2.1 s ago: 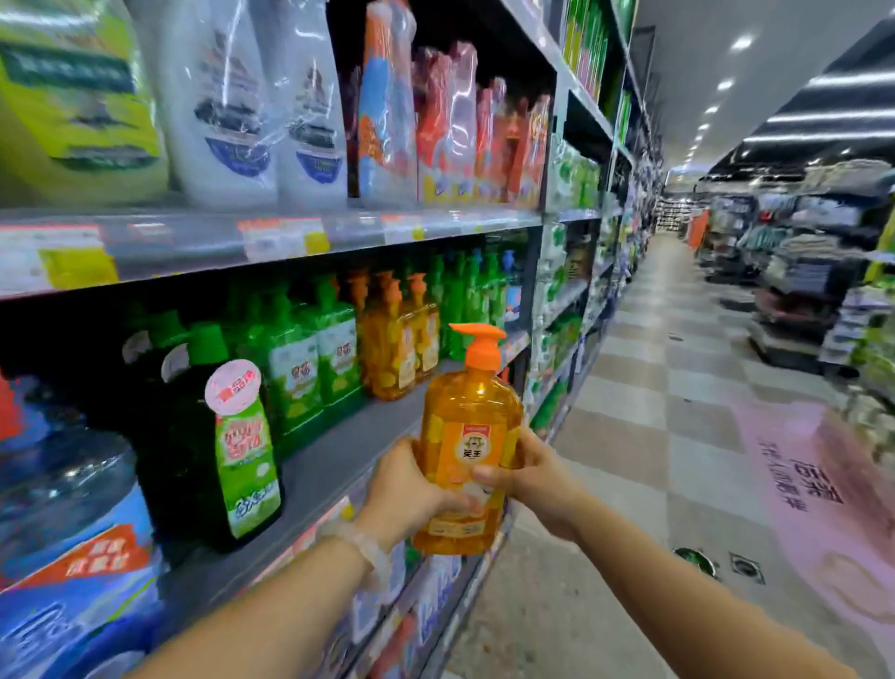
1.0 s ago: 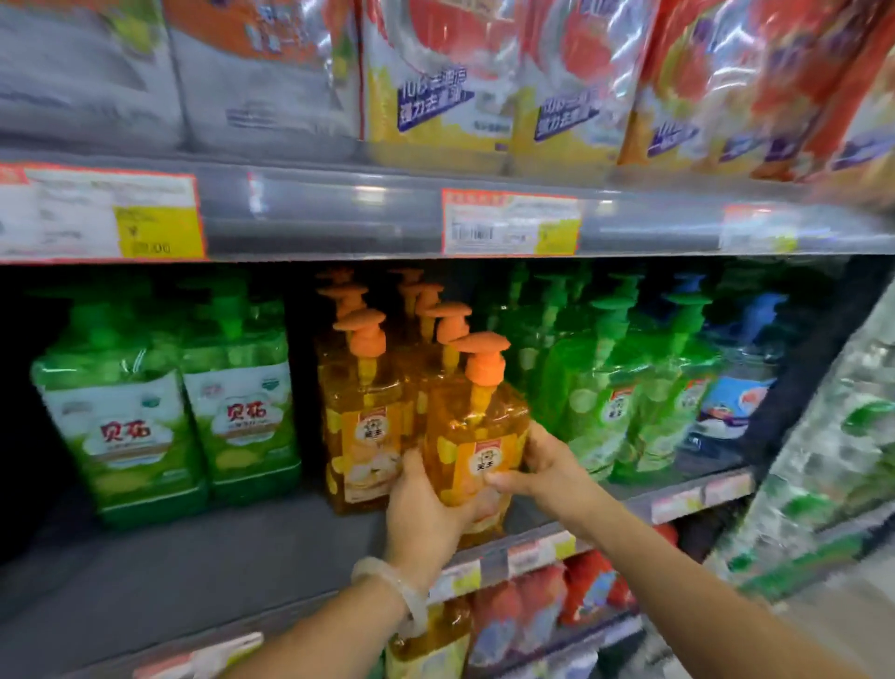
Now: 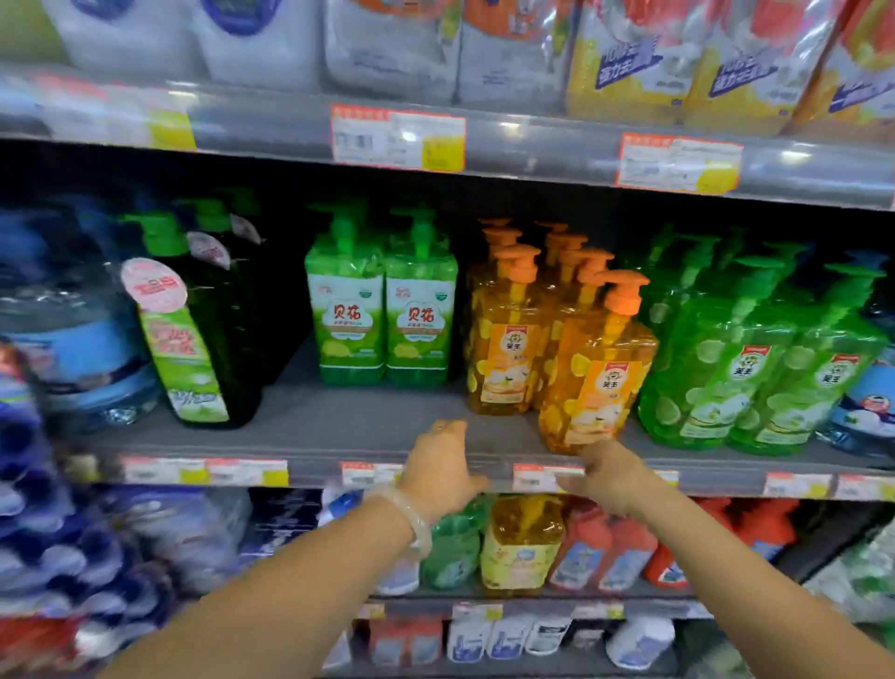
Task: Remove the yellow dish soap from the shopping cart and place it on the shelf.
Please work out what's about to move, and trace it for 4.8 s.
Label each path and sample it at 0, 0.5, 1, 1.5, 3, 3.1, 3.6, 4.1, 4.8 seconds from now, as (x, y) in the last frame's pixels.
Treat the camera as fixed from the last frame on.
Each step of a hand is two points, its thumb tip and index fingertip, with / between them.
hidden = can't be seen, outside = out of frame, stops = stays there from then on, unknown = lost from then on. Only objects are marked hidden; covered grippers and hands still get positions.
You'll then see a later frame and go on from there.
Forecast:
left hand: (493, 474)/(463, 423) outside unknown
right hand: (552, 475)/(574, 482) outside outside unknown

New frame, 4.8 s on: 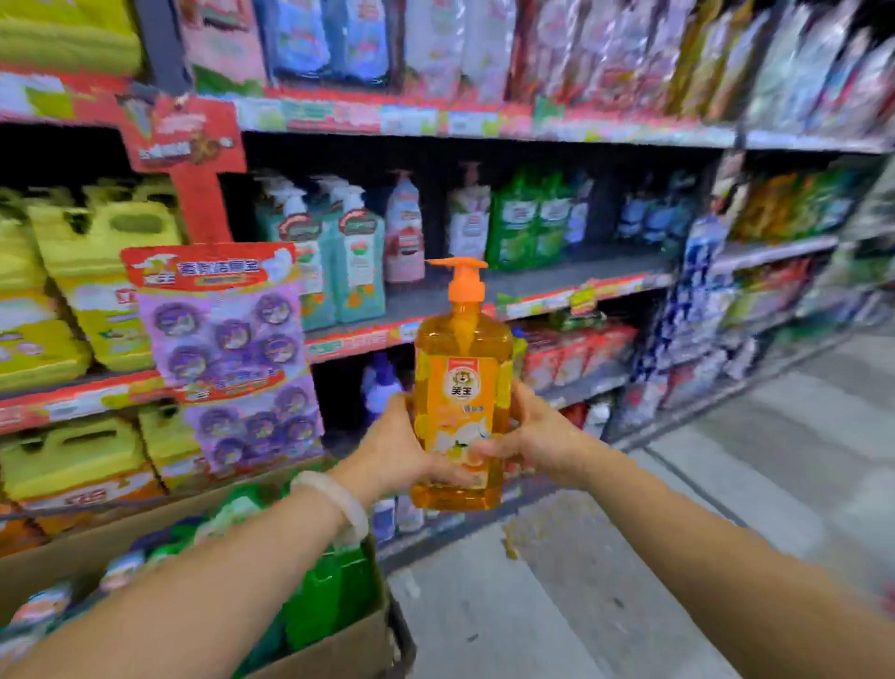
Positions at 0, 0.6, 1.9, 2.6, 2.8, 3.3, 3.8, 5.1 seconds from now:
yellow dish soap pump bottle: (461, 406) (784, 377) (829, 258) (769, 227) (753, 228) (753, 230) (751, 230) hidden
left hand: (479, 474)/(442, 412) (817, 427)/(771, 363) (846, 268)/(823, 245) (795, 233)/(767, 217) (785, 233)/(755, 221) (785, 236)/(758, 225) (791, 235)/(760, 219) (758, 280)/(741, 267)
right hand: (472, 455)/(472, 391) (803, 406)/(807, 357) (841, 262)/(844, 244) (788, 229)/(784, 214) (778, 228)/(770, 211) (786, 228)/(793, 223) (791, 232)/(785, 226) (763, 275)/(743, 255)

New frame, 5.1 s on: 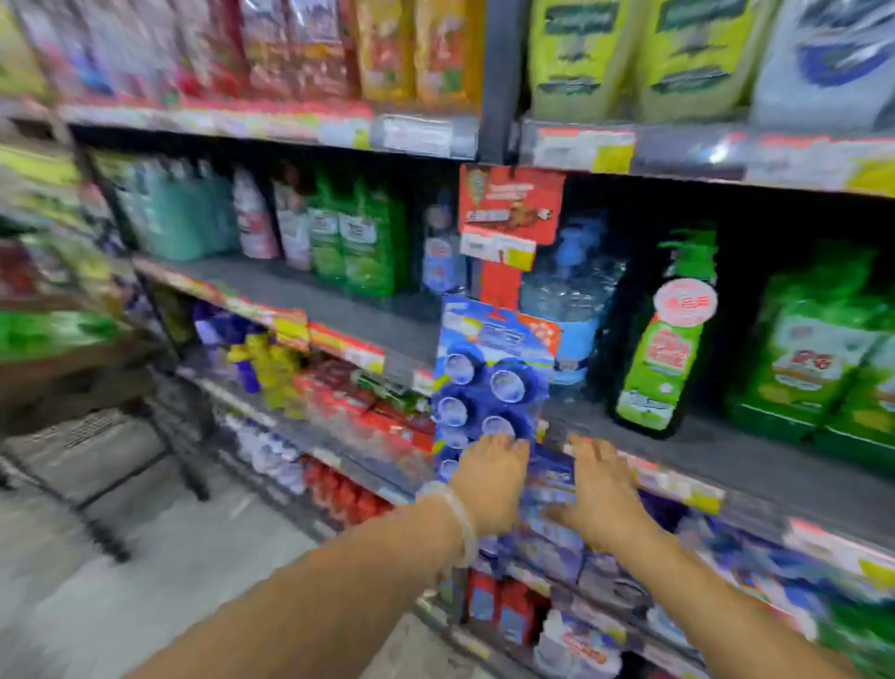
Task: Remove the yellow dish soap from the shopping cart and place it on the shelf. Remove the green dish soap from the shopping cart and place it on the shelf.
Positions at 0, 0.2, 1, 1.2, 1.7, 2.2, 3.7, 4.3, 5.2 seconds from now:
green dish soap pump bottle: hidden hidden (46, 337) (46, 337) (46, 337) (48, 333) outside outside (499, 568)
left hand: (511, 494)/(516, 446) (301, 494)/(307, 452) outside outside outside (18, 334)/(21, 323) outside/(4, 302) outside/(17, 431) (487, 632)/(556, 577)
right hand: (534, 497)/(564, 433) (327, 480)/(351, 436) outside outside outside/(1, 305) (27, 327)/(54, 336) outside/(7, 280) outside (514, 608)/(576, 574)

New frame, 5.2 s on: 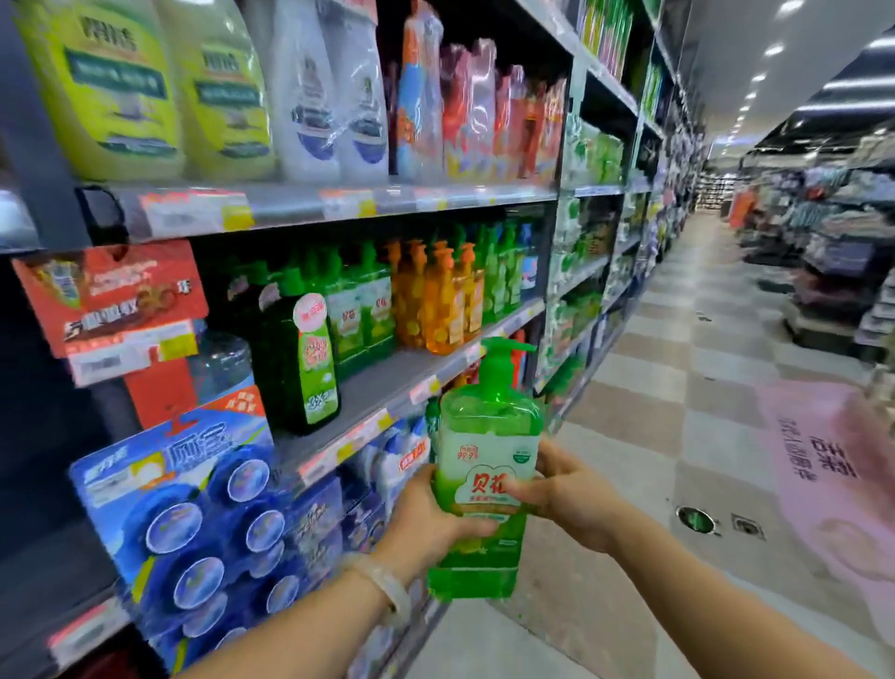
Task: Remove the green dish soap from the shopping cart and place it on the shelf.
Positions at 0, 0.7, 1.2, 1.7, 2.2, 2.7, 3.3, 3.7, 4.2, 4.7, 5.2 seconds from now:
green dish soap pump bottle: (484, 486) (420, 332) (401, 314) (401, 311) (395, 307) (397, 309) (391, 300) stops
left hand: (495, 531)/(465, 479) (431, 359)/(403, 341) (418, 331)/(388, 329) (413, 338)/(381, 321) (410, 334)/(376, 326) (418, 345)/(387, 335) (390, 464)/(351, 441) outside unknown
right hand: (500, 490)/(492, 444) (430, 333)/(420, 308) (408, 316)/(395, 297) (405, 319)/(400, 309) (403, 323)/(397, 313) (409, 332)/(406, 323) (389, 429)/(362, 417) outside unknown

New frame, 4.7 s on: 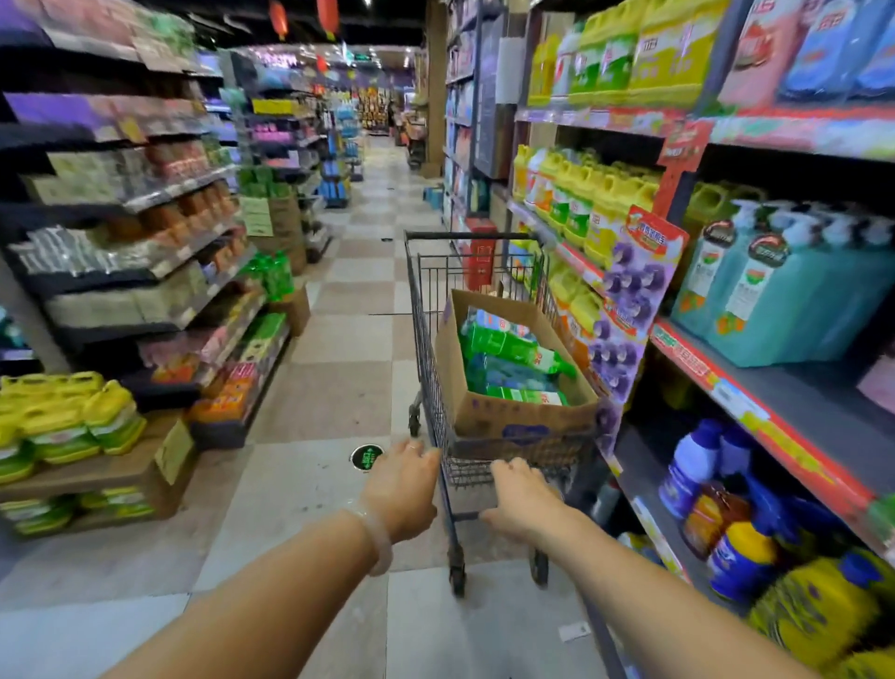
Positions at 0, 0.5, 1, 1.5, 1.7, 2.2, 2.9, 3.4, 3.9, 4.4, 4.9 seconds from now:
green dish soap pump bottle: (512, 349) (512, 349) (512, 346) (513, 360) (513, 358) (542, 335) (614, 581) hidden hidden hidden hidden
left hand: (436, 496)/(436, 448) (452, 365)/(459, 346) (492, 332)/(488, 322) (516, 335)/(515, 338) (516, 337)/(519, 341) (522, 331)/(544, 325) (549, 577)/(674, 598) unknown
right hand: (479, 508)/(494, 470) (486, 381)/(505, 364) (513, 346)/(536, 354) (523, 340)/(528, 363) (517, 343)/(521, 357) (533, 330)/(557, 335) (577, 581)/(667, 626) unknown

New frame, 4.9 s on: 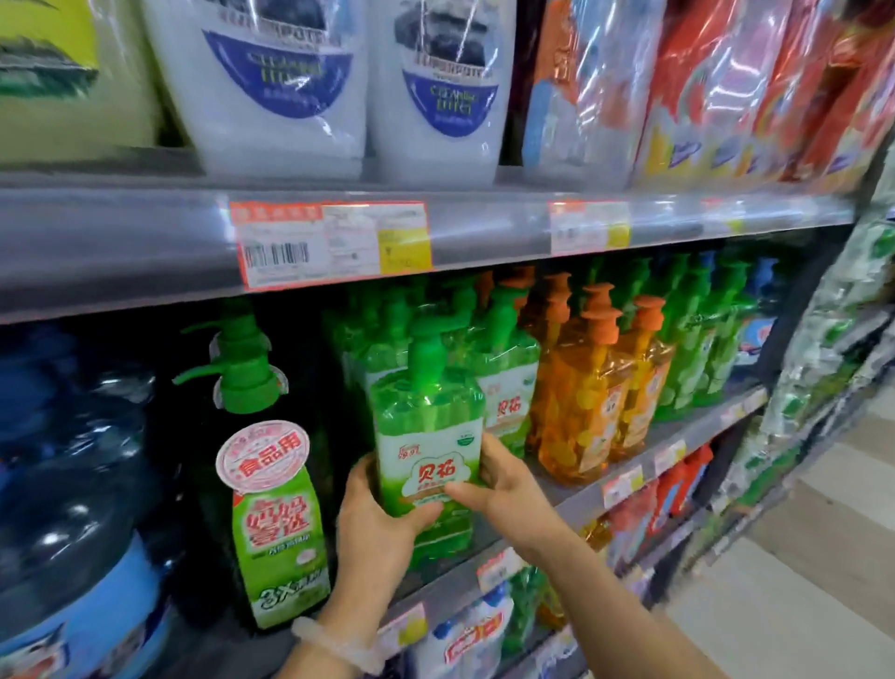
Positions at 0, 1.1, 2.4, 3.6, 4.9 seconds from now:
green dish soap pump bottle: (499, 385) (506, 394) (512, 402) hidden hidden
green dish soap pump bottle: (427, 451) (438, 420) (436, 427) hidden hidden
left hand: (442, 507)/(387, 453) (440, 492)/(390, 455) (361, 665)/(312, 607) unknown
right hand: (449, 490)/(449, 430) (476, 462)/(521, 429) outside/(376, 651) unknown

